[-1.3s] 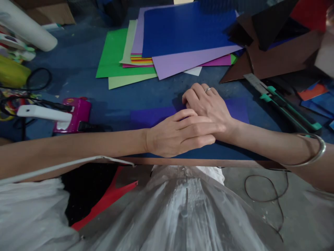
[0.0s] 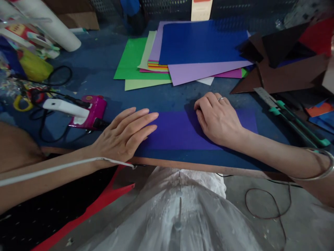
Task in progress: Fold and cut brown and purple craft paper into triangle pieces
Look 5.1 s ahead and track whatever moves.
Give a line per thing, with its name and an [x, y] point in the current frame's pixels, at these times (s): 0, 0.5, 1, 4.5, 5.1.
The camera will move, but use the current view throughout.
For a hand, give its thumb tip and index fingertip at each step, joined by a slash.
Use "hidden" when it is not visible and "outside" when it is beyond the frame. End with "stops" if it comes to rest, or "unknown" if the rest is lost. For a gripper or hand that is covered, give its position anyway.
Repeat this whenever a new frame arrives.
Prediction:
left hand: [145, 134]/[158, 127] [232, 181]/[252, 182] [199, 170]/[210, 151] [157, 164]/[174, 148] [221, 148]/[215, 153]
right hand: [199, 109]/[196, 109] [199, 109]/[197, 110] [198, 110]/[196, 112] [211, 104]/[200, 103] [198, 118]/[196, 122]

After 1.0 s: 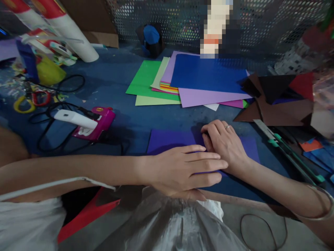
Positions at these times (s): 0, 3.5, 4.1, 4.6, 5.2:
left hand: [208, 199]/[217, 177] [159, 184]/[180, 170] [229, 176]/[222, 179] [231, 177]/[229, 183] [195, 173]/[215, 146]
right hand: [205, 133]/[202, 133] [219, 131]/[207, 127] [205, 141]/[201, 143] [200, 143]/[201, 147] [204, 143]/[199, 140]

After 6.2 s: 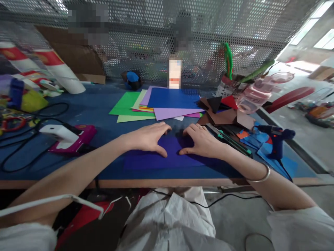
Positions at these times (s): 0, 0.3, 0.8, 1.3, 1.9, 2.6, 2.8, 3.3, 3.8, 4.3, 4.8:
folded dark purple paper sheet: [171, 152] [172, 152] [165, 156] [171, 102] [169, 123] [203, 106] [203, 104] [178, 98] [168, 97] [171, 90] [160, 166]
left hand: [167, 156]/[171, 133] [166, 155]/[166, 139] [165, 151]/[167, 139] [150, 107]/[149, 111] [152, 106]/[150, 105] [172, 123]/[175, 121] [171, 119]/[167, 124] [154, 104]/[137, 108] [141, 97]/[136, 92] [149, 100]/[149, 103] [115, 92]/[118, 83]
right hand: [178, 153]/[184, 137] [178, 153]/[185, 140] [179, 149]/[183, 134] [201, 112]/[208, 101] [188, 133]/[187, 131] [185, 128]/[186, 127] [195, 115]/[196, 115] [211, 101]/[213, 109] [208, 104]/[208, 108] [211, 102]/[216, 107] [190, 128]/[190, 120]

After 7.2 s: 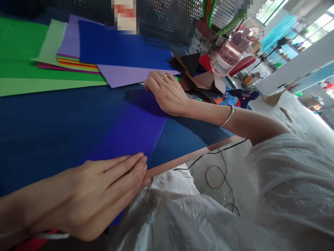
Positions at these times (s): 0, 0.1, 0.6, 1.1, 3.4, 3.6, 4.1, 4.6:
left hand: [121, 192]/[148, 182] [120, 191]/[148, 182] [117, 193]/[151, 182] [130, 185]/[145, 177] [175, 119]/[183, 101] [174, 129]/[178, 105] [166, 154]/[165, 113] [131, 191]/[142, 153]
right hand: [150, 87]/[143, 90] [150, 84]/[145, 89] [155, 75]/[153, 79] [140, 86]/[145, 79] unknown

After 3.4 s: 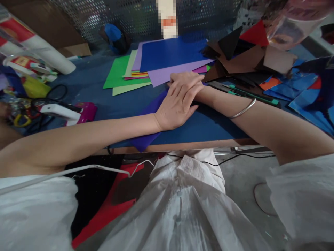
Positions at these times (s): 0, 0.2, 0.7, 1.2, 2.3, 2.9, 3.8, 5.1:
folded dark purple paper sheet: [153, 113] [153, 113] [153, 113] [153, 113] [153, 113] [159, 117] [168, 117] [170, 122]
green and black utility knife: [245, 94] [245, 94] [245, 94] [245, 94] [245, 94] [235, 91] [249, 105] [237, 112]
left hand: [195, 107]/[205, 88] [191, 116]/[196, 92] [179, 135]/[180, 99] [155, 155]/[163, 131] [151, 159]/[157, 137] [128, 136]/[144, 131] [199, 92]/[198, 83] [197, 92]/[197, 91]

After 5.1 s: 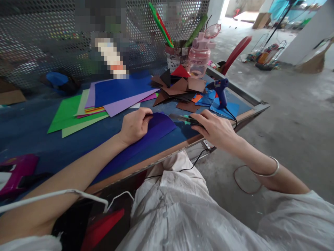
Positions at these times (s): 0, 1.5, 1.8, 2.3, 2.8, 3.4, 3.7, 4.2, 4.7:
folded dark purple paper sheet: [135, 145] [128, 163] stops
green and black utility knife: [190, 121] [188, 129] [189, 129] [190, 130] [191, 141] [193, 147] [192, 148] [189, 151] [185, 152]
left hand: [150, 115]/[151, 114] [167, 135]/[176, 125] [166, 134]/[176, 125] [166, 133]/[177, 125] [166, 139]/[177, 130] [166, 144]/[180, 134] stops
right hand: [193, 126]/[190, 117] [196, 130]/[186, 123] [199, 130]/[187, 124] [199, 132]/[189, 125] [197, 148]/[190, 138] [193, 156]/[192, 148] [193, 158]/[199, 159] [189, 160]/[194, 161] [187, 162]/[190, 161]

